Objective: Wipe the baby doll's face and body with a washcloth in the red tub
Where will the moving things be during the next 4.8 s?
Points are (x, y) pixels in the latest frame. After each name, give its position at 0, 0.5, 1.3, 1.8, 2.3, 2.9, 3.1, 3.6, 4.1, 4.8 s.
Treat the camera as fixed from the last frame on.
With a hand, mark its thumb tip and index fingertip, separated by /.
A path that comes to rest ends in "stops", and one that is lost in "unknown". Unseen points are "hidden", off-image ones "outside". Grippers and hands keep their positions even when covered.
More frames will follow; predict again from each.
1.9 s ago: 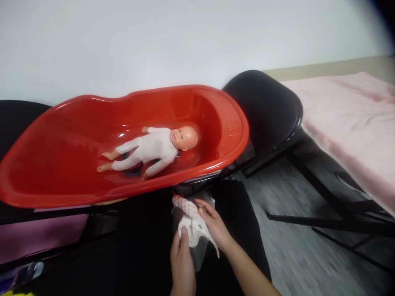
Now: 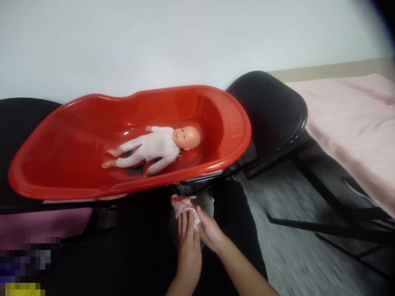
white patterned washcloth: (186, 210) (185, 211) (196, 228) (202, 234) (206, 225) (216, 262) (219, 272) (224, 276) (207, 232) (202, 230)
left hand: (195, 226)/(191, 210) (187, 222)/(180, 210) (189, 233)/(184, 210) (199, 240)/(199, 228) (197, 235)/(191, 220) (201, 243)/(199, 239) (202, 250)/(203, 235) (198, 256)/(197, 258) (187, 236)/(187, 235) (177, 229)/(177, 223)
right hand: (197, 206)/(185, 203) (192, 216)/(186, 204) (199, 219)/(190, 220) (208, 227)/(193, 227) (207, 209)/(204, 205) (198, 256)/(192, 249) (204, 261)/(199, 254) (221, 263)/(219, 255) (221, 202)/(219, 198) (228, 199)/(227, 200)

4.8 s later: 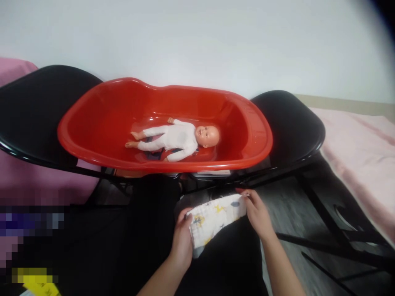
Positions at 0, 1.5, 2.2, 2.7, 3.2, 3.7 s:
white patterned washcloth: (216, 218) (201, 211) (206, 211) (220, 216) (227, 134) (196, 156)
right hand: (244, 195)/(241, 196) (201, 209)/(206, 217) (211, 207)/(206, 202) (234, 197)/(221, 198) (237, 129)/(231, 123) (202, 156)/(200, 160)

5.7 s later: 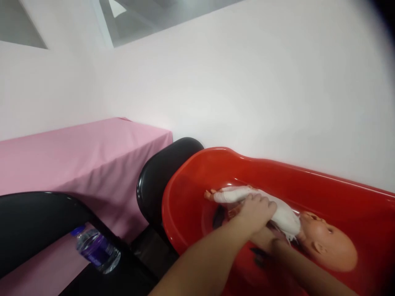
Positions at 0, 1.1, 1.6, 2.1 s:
baby doll: (279, 215) (276, 212) (277, 212) (273, 210)

